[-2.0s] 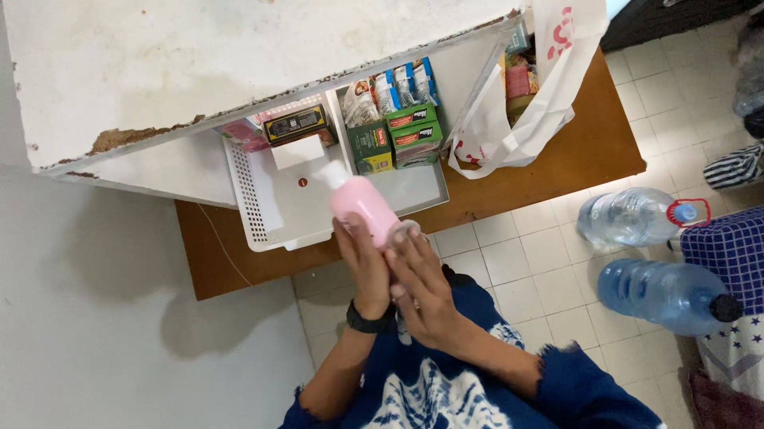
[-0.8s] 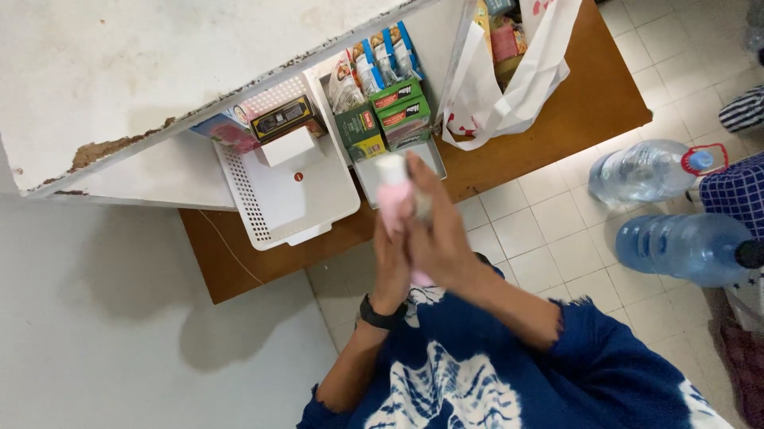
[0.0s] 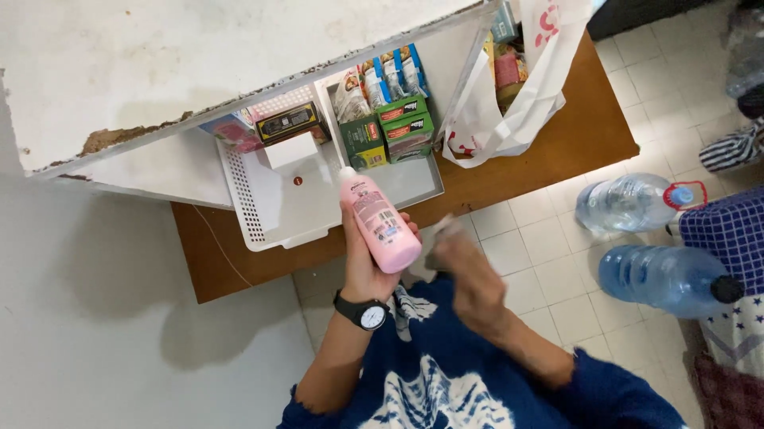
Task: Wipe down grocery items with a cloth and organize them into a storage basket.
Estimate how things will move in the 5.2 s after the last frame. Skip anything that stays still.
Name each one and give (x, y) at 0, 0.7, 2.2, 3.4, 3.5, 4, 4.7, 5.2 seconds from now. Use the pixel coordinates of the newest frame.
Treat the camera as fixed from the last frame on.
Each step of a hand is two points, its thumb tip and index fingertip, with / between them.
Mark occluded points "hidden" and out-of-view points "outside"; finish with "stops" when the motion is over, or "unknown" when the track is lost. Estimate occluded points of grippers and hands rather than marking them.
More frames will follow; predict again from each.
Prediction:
pink bottle with white cap: (380, 222) (404, 283) (388, 216) (378, 200) (387, 218) (443, 224) (446, 262) (450, 257)
gray wiping cloth: (443, 236) (422, 207) (423, 263) (412, 250) (438, 239) (480, 238) (475, 202) (457, 193)
left hand: (341, 205)/(390, 204) (385, 254)/(430, 275) (413, 233)/(364, 201) (367, 216)/(391, 197) (380, 230)/(371, 198) (459, 250)/(421, 208) (454, 263)/(453, 241) (441, 236)/(459, 230)
right hand: (450, 268)/(433, 249) (398, 207)/(404, 223) (434, 239)/(413, 238) (406, 279)/(407, 241) (435, 249)/(431, 217) (473, 256)/(469, 221) (465, 200)/(460, 190) (475, 228)/(465, 193)

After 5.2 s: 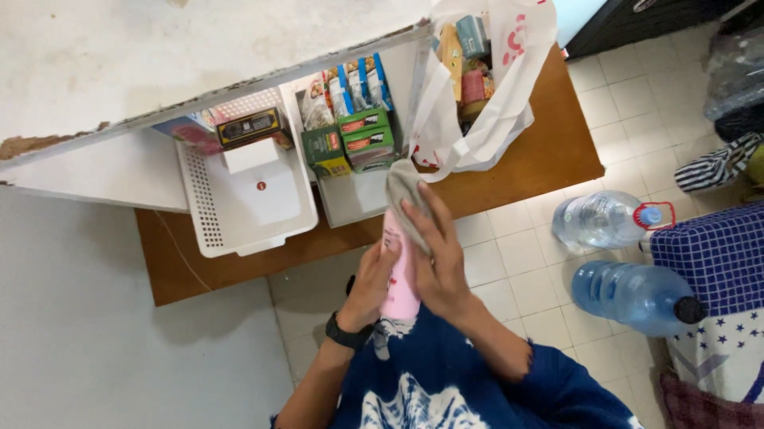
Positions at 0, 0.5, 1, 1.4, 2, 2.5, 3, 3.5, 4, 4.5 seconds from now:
pink bottle with white cap: (399, 265) (411, 278) (378, 258) (367, 270) (238, 219) (208, 202) (166, 156) (192, 165) (211, 175) (202, 171)
gray wiping cloth: (407, 200) (427, 219) (433, 193) (438, 185) stops
white perforated storage basket: (248, 180) (248, 180) (248, 180) (248, 180) (256, 175) (278, 186) (278, 230) (279, 238) (282, 239) (286, 237)
left hand: (389, 243)/(412, 237) (405, 270)/(415, 271) (372, 257)/(375, 243) (348, 263)/(344, 227) (209, 236)/(200, 242) (234, 254)/(232, 234) (231, 303)/(232, 279) (229, 310)/(228, 285) stops
right hand: (418, 236)/(406, 201) (440, 210)/(430, 207) (421, 218)/(421, 197) (370, 267)/(363, 234) (234, 239)/(255, 191) (204, 220)/(230, 177) (164, 170)/(182, 130) (188, 179)/(200, 145) (209, 194)/(213, 159) (210, 196)/(212, 151)

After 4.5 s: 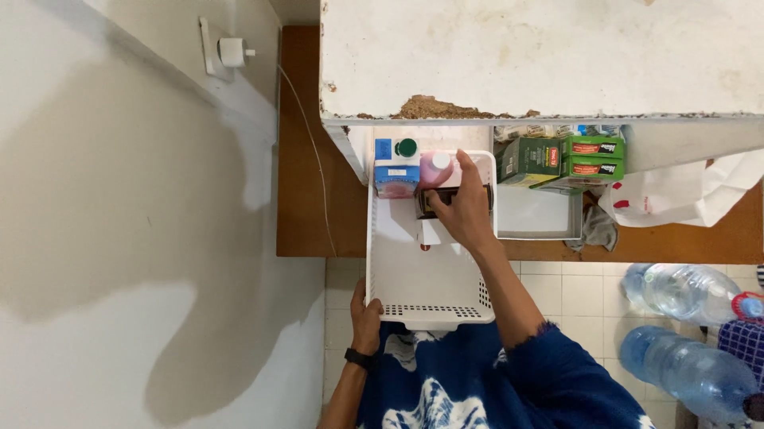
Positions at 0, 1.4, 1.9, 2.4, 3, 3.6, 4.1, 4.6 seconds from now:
white perforated storage basket: (430, 241) (447, 185) stops
white shopping bag with red print: (680, 193) (680, 193) (743, 117) (706, 116) (696, 117) (700, 109) (699, 110) (691, 114)
left hand: (379, 304)/(373, 276) (527, 245)/(528, 231) outside (760, 194)/(721, 186) (726, 208)/(676, 196) (695, 217)/(672, 206) (694, 222)/(667, 208) (691, 219)/(670, 199)
right hand: (430, 194)/(460, 152) (611, 260)/(613, 241) outside (752, 160)/outside (698, 168)/(710, 149) (662, 167)/(662, 152) (666, 172)/(657, 154) (672, 167)/(679, 158)

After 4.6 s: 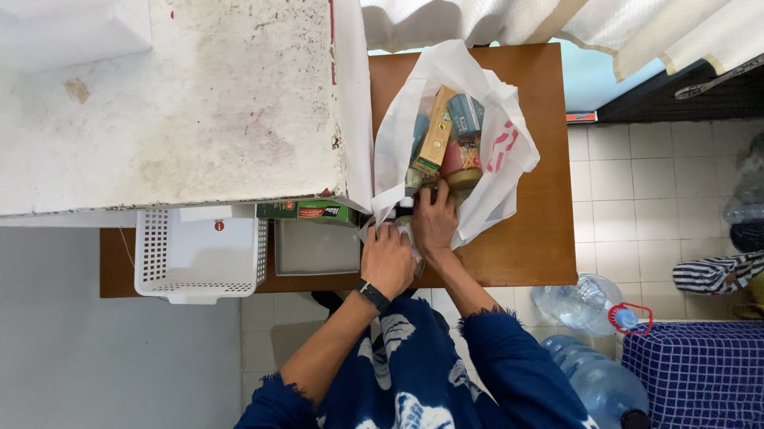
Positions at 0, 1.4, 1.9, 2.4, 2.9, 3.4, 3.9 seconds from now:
gray wiping cloth: hidden hidden (397, 283) (155, 400) outside (184, 371) (161, 405)
chocolate spread jar with brown lid: hidden (385, 246) (315, 307) (194, 370) (170, 362) (185, 367) (191, 352)
white shopping bag with red print: (451, 145) (456, 181) stops
left hand: (415, 261)/(399, 240) (403, 267)/(373, 217) (331, 330)/(306, 276) (220, 390)/(210, 331) (168, 393)/(180, 329) (161, 375)/(210, 322) (143, 357)/(214, 299)
right hand: (419, 204)/(422, 195) (395, 275)/(405, 257) (402, 302)/(404, 296) (187, 401)/(154, 382) outside/(112, 418) (181, 384)/(189, 342) (180, 403)/(168, 371)

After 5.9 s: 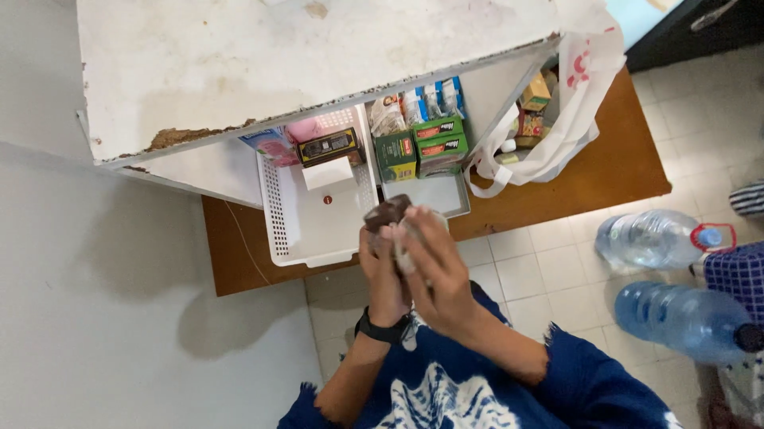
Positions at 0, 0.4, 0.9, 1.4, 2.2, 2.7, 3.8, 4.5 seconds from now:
gray wiping cloth: (418, 236) (457, 223) (427, 251) (439, 238) (444, 232) (432, 265) (451, 246) (437, 248)
chocolate spread jar with brown lid: (392, 229) (423, 253) (436, 291) (437, 280) (414, 245) (395, 240) (436, 283) (414, 246)
left hand: (390, 232)/(390, 212) (399, 243)/(411, 210) (415, 264)/(439, 250) (428, 272)/(438, 236) (402, 245)/(404, 215) (359, 224)/(407, 227) (427, 267)/(439, 237) (389, 242)/(408, 213)
right hand: (408, 260)/(399, 227) (461, 229)/(430, 220) (431, 251)/(419, 240) (446, 234)/(435, 237) (449, 244)/(441, 215) (454, 278)/(435, 272) (459, 233)/(450, 234) (452, 267)/(441, 233)

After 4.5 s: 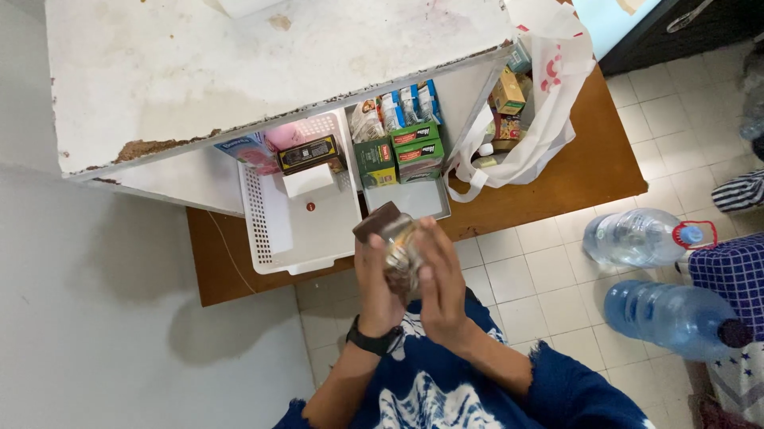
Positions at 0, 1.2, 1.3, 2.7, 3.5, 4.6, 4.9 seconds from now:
gray wiping cloth: (408, 248) (434, 226) (441, 233) (490, 233) (473, 204) stops
chocolate spread jar with brown lid: (392, 247) (414, 251) (413, 249) (460, 245) (424, 226) (239, 201) (240, 196)
white perforated storage basket: (301, 197) (301, 197) (301, 197) (301, 197) (301, 197) (330, 197) (324, 203)
left hand: (365, 243)/(386, 215) (405, 242)/(412, 222) (400, 241)/(407, 219) (473, 231)/(447, 209) (447, 238)/(406, 208) (279, 247)/(278, 230) (273, 254)/(273, 238)
right hand: (427, 267)/(417, 233) (440, 238)/(437, 213) (443, 246)/(437, 216) (512, 219)/(496, 214) (432, 243)/(436, 191) (241, 220)/(237, 183) (249, 215)/(235, 178)

